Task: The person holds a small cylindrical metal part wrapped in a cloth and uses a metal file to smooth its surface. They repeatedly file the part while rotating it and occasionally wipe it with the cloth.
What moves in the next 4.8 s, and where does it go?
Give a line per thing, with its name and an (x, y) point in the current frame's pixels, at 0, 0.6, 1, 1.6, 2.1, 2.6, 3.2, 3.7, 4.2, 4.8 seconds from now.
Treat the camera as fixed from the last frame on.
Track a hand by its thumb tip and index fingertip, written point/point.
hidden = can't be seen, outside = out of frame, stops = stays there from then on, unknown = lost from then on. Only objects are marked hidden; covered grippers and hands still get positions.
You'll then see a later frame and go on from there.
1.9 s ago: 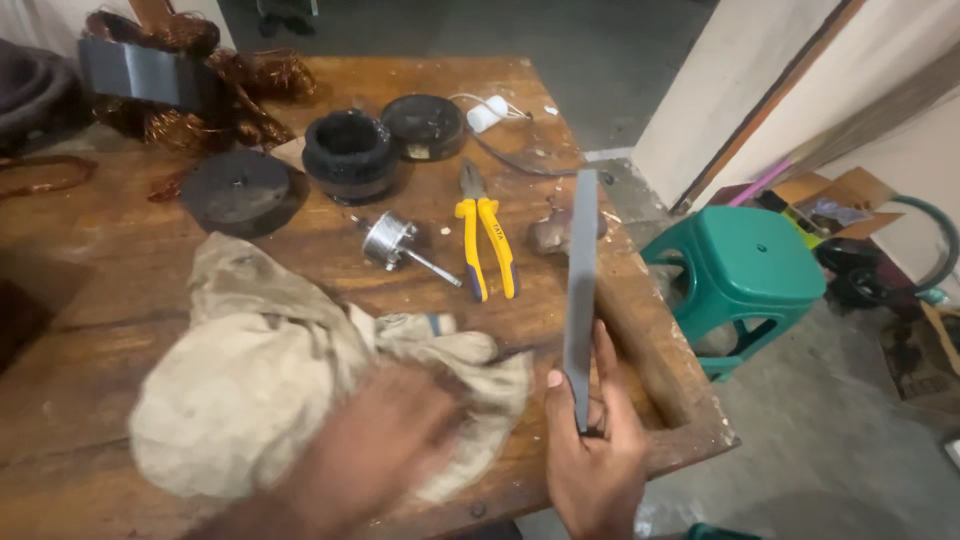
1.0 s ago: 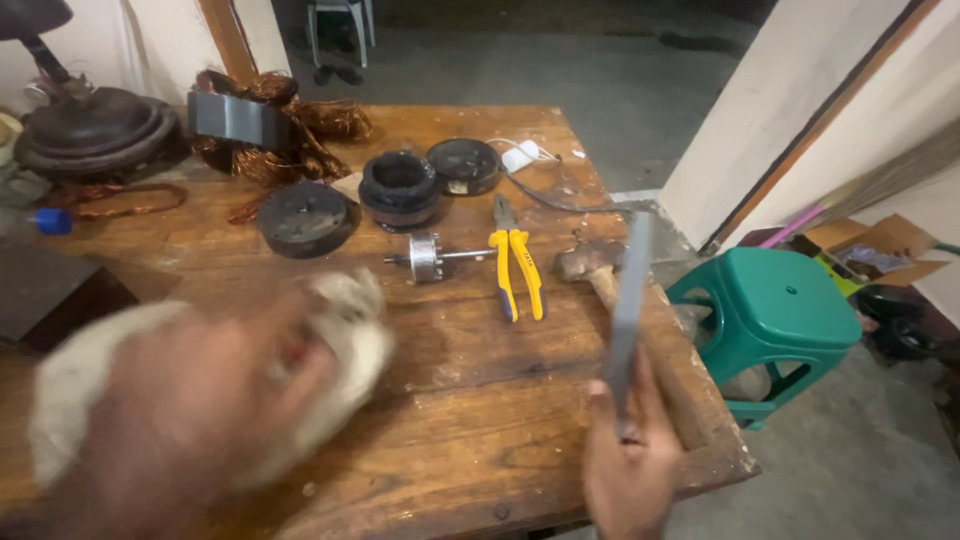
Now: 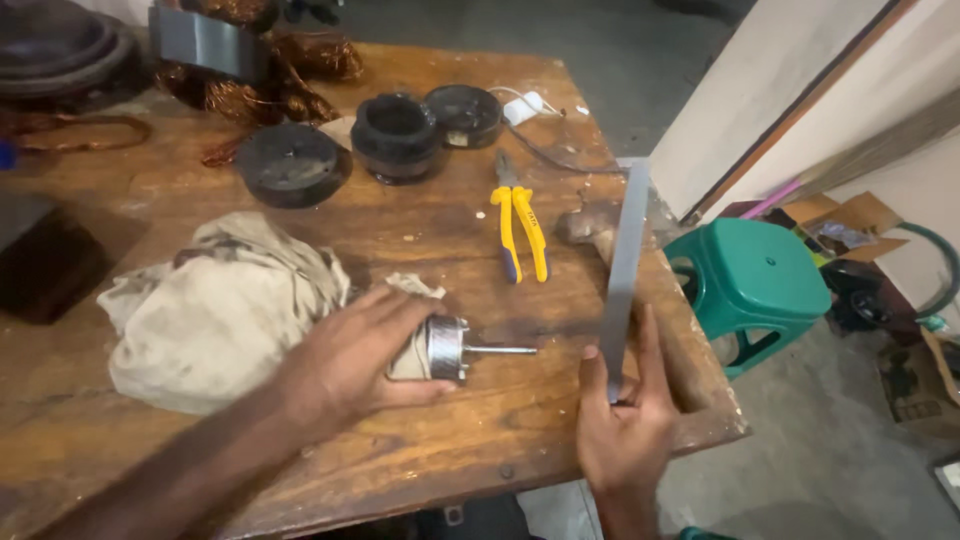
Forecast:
flat metal file: (622, 285) (625, 292) (673, 298) (631, 292) (609, 292) (599, 292) (595, 294) (476, 357) (458, 349) (443, 343)
beige cloth rag: (228, 315) (215, 309) (206, 312) stops
cylindrical metal rotor with shaft: (444, 348) (433, 326) (418, 329) stops
left hand: (447, 397)/(442, 310) (441, 367)/(419, 284) (428, 371)/(411, 285) (429, 370)/(423, 279) (423, 376)/(413, 286) (428, 368)/(414, 282) (429, 370)/(417, 278) (422, 373)/(412, 302) (423, 375)/(408, 294) (424, 365)/(404, 288)
right hand: (593, 353)/(645, 309) (589, 360)/(646, 314) (612, 359)/(679, 326) (588, 357)/(643, 317) (574, 357)/(631, 312) (569, 362)/(621, 313) (563, 363)/(615, 316) (469, 441)/(505, 377) (459, 432)/(489, 378) (448, 425)/(472, 366)

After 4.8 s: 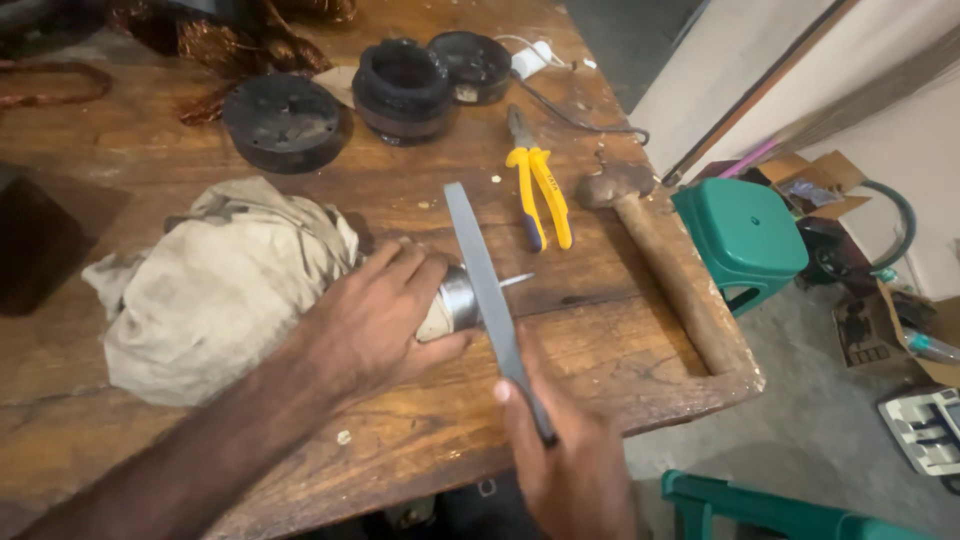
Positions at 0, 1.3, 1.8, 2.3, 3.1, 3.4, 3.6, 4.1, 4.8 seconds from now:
flat metal file: (494, 312) (480, 271) (481, 271) (523, 348) (510, 337) (493, 298) (496, 312) (486, 279) (500, 307)
left hand: (465, 334)/(435, 255) (459, 334)/(425, 275) (472, 337)/(434, 274) (464, 344)/(455, 268) (466, 346)/(438, 283) (461, 343)/(435, 291) (466, 347)/(439, 279) (463, 344)/(436, 276) (466, 335)/(435, 285)
right hand: (506, 394)/(524, 334) (487, 350)/(508, 296) (487, 350)/(510, 297) (531, 431)/(556, 383) (503, 387)/(530, 324) (498, 365)/(519, 304) (502, 388)/(521, 332) (491, 354)/(508, 303) (504, 391)/(522, 334)

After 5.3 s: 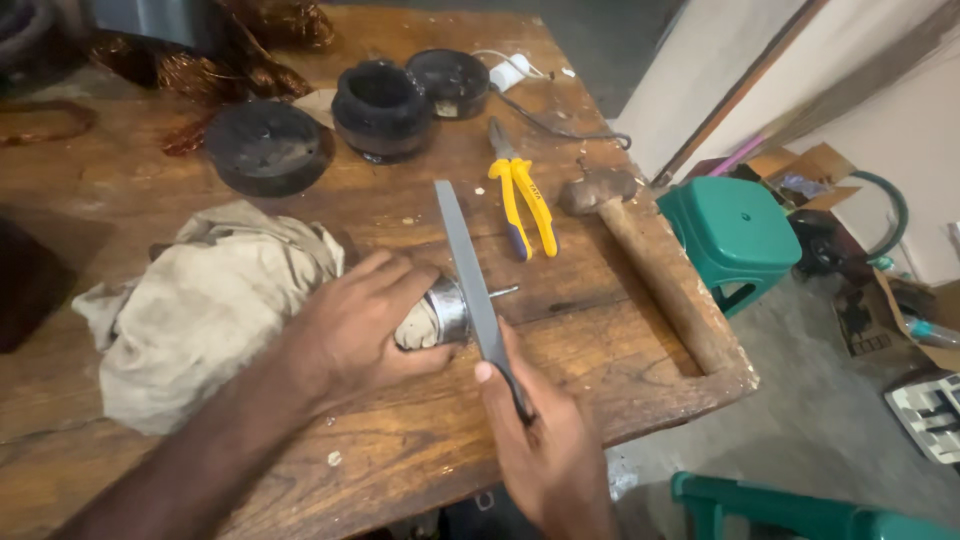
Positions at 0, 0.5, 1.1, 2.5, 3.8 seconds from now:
flat metal file: (478, 303) (477, 295) (489, 328) (551, 279) (567, 290)
beige cloth rag: (207, 312) (207, 312) (208, 312) (209, 315) (162, 322)
cylindrical metal rotor with shaft: (447, 310) (447, 305) (445, 306) (446, 307) (400, 263)
left hand: (444, 355)/(431, 281) (451, 351)/(434, 287) (451, 351)/(426, 294) (452, 352)/(446, 260) (424, 300)/(376, 240)
right hand: (482, 367)/(496, 315) (484, 366)/(499, 314) (504, 406)/(517, 354) (553, 350)/(563, 306) (567, 365)/(592, 310)

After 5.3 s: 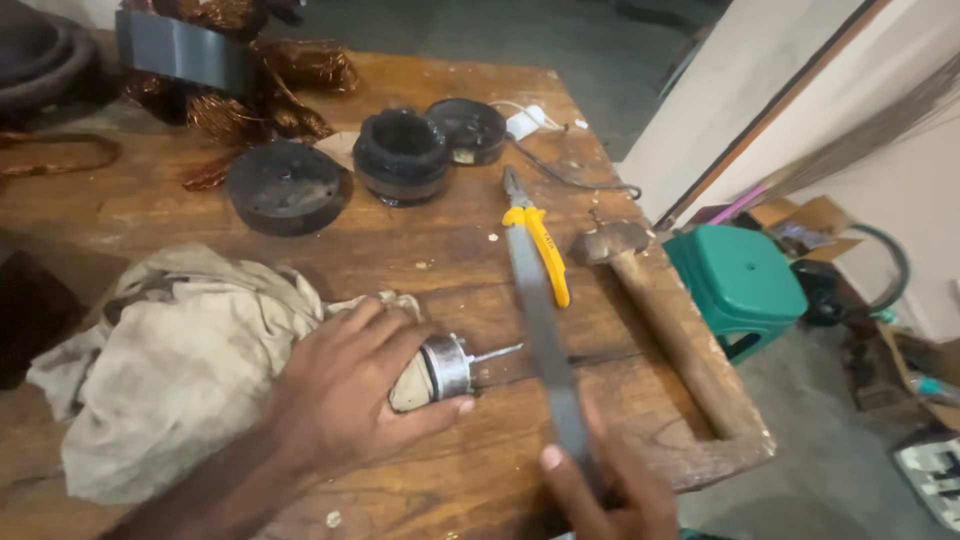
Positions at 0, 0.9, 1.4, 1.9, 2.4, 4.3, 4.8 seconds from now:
flat metal file: (546, 353) (491, 396) (485, 362) (470, 341) (536, 406) (548, 385) (548, 385)
beige cloth rag: (177, 368) (188, 362) (203, 361) (195, 361) (197, 359) (204, 359) (207, 355)
right hand: (559, 455)/(586, 392) (491, 450)/(513, 389) (495, 444)/(513, 385) (491, 429)/(508, 371) (539, 510)/(563, 447) (804, 448)/(847, 397) unknown

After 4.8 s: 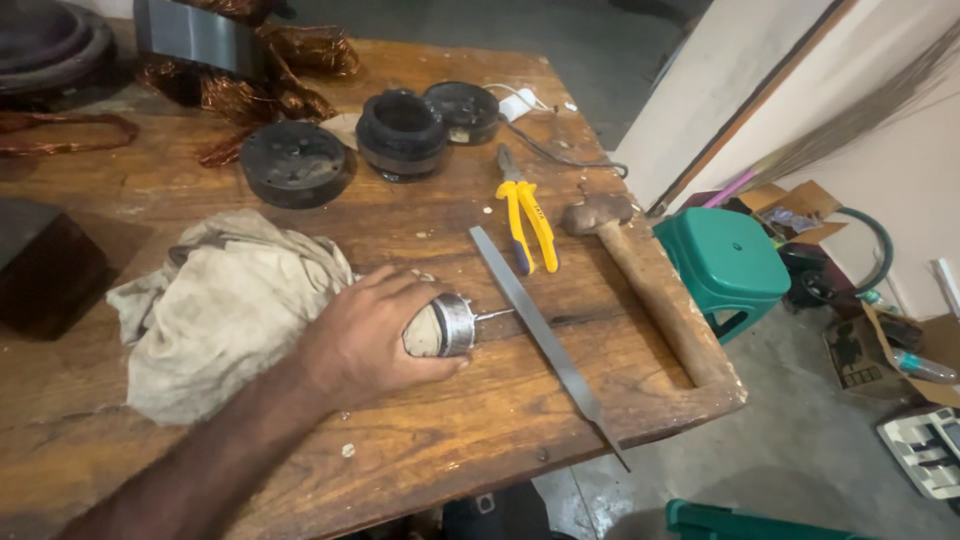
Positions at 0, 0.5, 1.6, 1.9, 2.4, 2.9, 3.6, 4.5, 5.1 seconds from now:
beige cloth rag: (233, 312) (235, 310) (246, 156) (398, 192) (9, 492) (312, 494) (486, 478) (486, 399) (445, 466)
cylindrical metal rotor with shaft: (453, 326) (457, 324) (489, 311) (479, 308) (459, 302) (459, 302) (459, 302) (521, 284) (435, 396)
left hand: (458, 373)/(446, 289) (456, 375)/(447, 294) (457, 357)/(471, 302) (274, 332)/(281, 288) (331, 426)/(354, 386) (376, 455)/(393, 410) (286, 498)/(268, 436) (369, 432)/(374, 403) (465, 455)/(454, 379)

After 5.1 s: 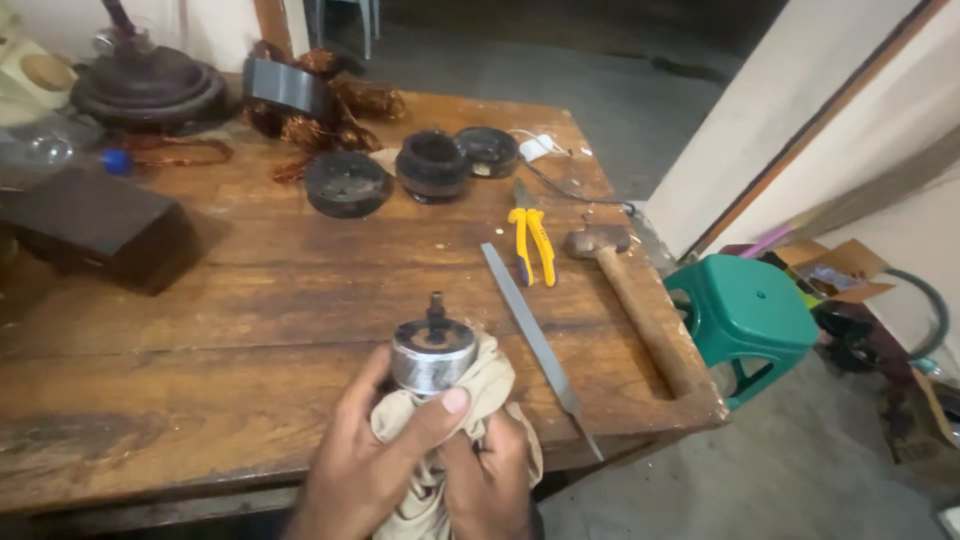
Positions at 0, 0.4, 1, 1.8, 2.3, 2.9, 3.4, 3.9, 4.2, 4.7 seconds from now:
beige cloth rag: (442, 435) (477, 431) (468, 435) (486, 448) (458, 438) (262, 386) (260, 373) (246, 394) (304, 409) (312, 401)
cylindrical metal rotor with shaft: (434, 355) (359, 308) (457, 392) (477, 372) (428, 331) (385, 291) (455, 326) (467, 331) (449, 329) (449, 306)
left hand: (451, 396)/(452, 350) (385, 346)/(385, 319) (460, 457)/(447, 370) (393, 402)/(403, 452) (355, 370)/(365, 411) (290, 297)/(303, 352) (399, 323)/(397, 366) (250, 310)/(230, 316) (420, 373)/(417, 311) (421, 319)/(420, 313)
right hand: (438, 417)/(435, 387) (499, 407)/(486, 386) (467, 415)/(448, 387) (495, 428)/(486, 398) (509, 407)/(503, 378) (372, 337)/(355, 315) (432, 363)/(469, 289) (435, 365)/(477, 307) (426, 372)/(474, 293) (533, 347)/(551, 324)

